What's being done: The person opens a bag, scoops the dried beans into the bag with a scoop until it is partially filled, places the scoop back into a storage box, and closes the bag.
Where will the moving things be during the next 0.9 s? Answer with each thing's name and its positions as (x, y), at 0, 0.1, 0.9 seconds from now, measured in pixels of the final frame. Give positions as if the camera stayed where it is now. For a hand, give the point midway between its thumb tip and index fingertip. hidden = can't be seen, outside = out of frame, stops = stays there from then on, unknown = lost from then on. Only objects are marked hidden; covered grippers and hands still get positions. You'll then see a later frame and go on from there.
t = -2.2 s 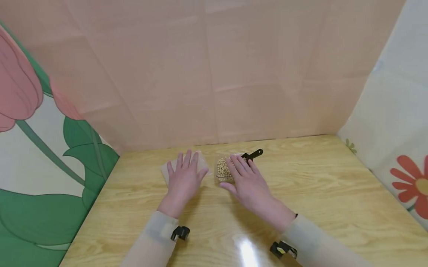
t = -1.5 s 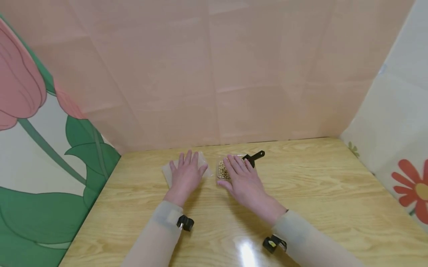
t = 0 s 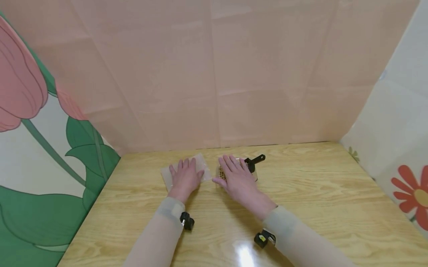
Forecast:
translucent plastic zip bag: (199, 165) (199, 164) (196, 176)

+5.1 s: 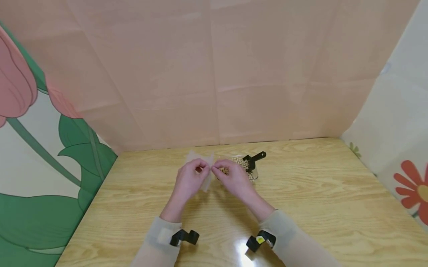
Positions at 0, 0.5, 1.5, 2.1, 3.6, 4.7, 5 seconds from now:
translucent plastic zip bag: (205, 179) (198, 157) (205, 175) (206, 172) (201, 170) (198, 170) (197, 171)
left hand: (218, 168) (218, 168) (213, 168) (210, 162) (202, 161) stops
right hand: (219, 169) (219, 168) (220, 167) (223, 163) (223, 165) (223, 165) (226, 162)

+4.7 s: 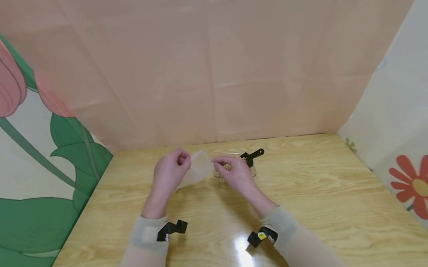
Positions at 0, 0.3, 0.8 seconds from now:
right hand: (221, 163) (224, 160) (241, 155)

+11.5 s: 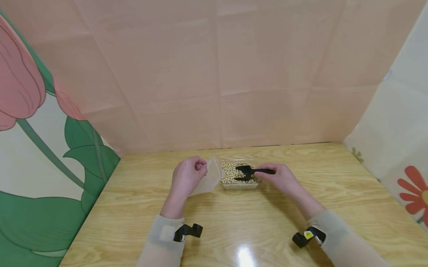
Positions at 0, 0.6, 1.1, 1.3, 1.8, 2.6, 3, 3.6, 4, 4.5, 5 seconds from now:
black plastic scoop: (250, 171) (251, 171) (252, 167) (251, 166) (243, 166) (233, 167) (231, 168) (229, 169) (235, 163) (251, 160) (261, 161)
right hand: (262, 171) (266, 171) (270, 168) (269, 166) (260, 166) (248, 167) (245, 168) (243, 169) (251, 164) (266, 160) (275, 160)

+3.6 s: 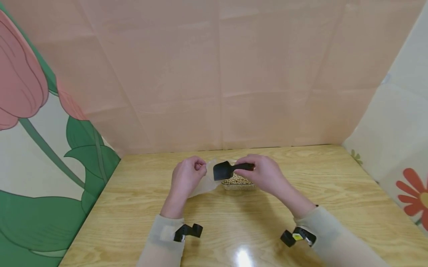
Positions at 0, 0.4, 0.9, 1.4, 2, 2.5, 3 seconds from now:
black plastic scoop: (229, 170) (235, 164) (251, 161) (261, 162) (264, 163) (259, 164) (255, 168)
right hand: (243, 169) (251, 165) (266, 161) (275, 161) (276, 163) (270, 163) (267, 166)

